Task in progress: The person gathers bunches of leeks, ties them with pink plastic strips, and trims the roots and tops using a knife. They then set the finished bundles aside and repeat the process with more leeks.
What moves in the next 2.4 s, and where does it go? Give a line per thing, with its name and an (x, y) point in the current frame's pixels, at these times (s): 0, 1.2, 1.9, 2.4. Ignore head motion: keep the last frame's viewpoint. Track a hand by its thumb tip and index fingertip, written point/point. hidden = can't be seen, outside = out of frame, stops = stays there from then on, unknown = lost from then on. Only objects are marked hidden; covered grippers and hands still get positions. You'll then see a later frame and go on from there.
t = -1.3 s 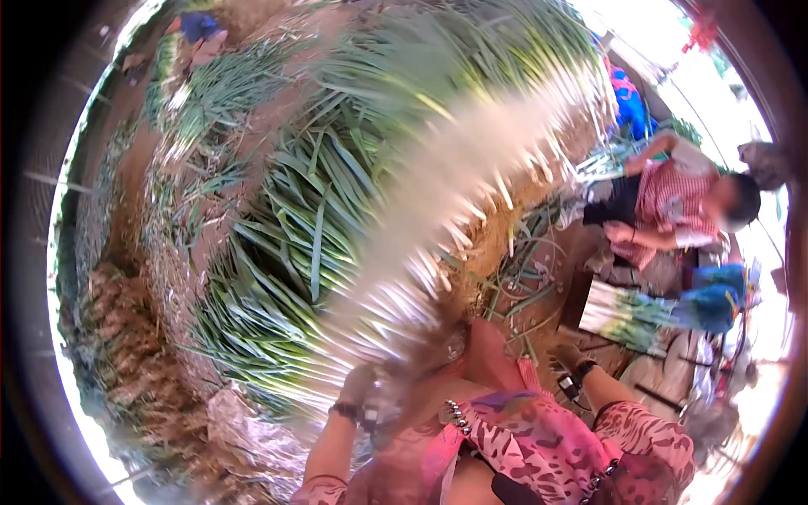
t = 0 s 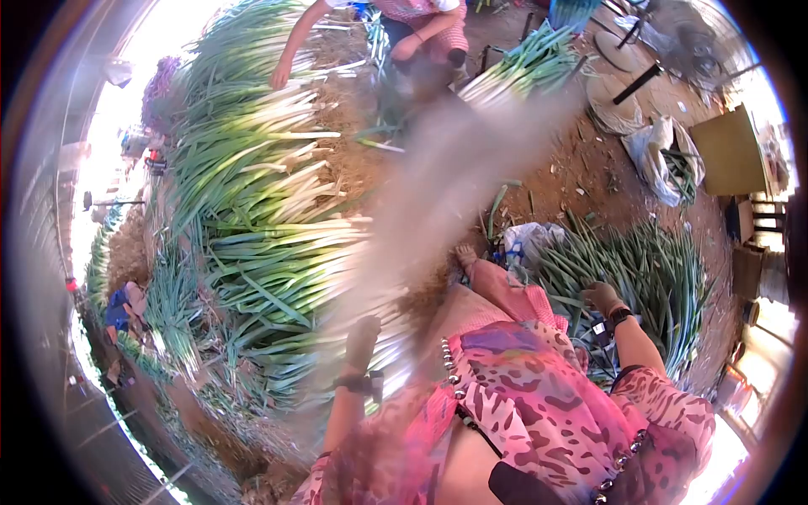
left hand: (375, 321)/(375, 319) (502, 301)/(494, 289) (585, 309)/(581, 299) (594, 333)/(594, 323)
right hand: (582, 293)/(583, 290) (547, 410)/(548, 410) (498, 431)/(491, 430) (479, 416)/(469, 409)

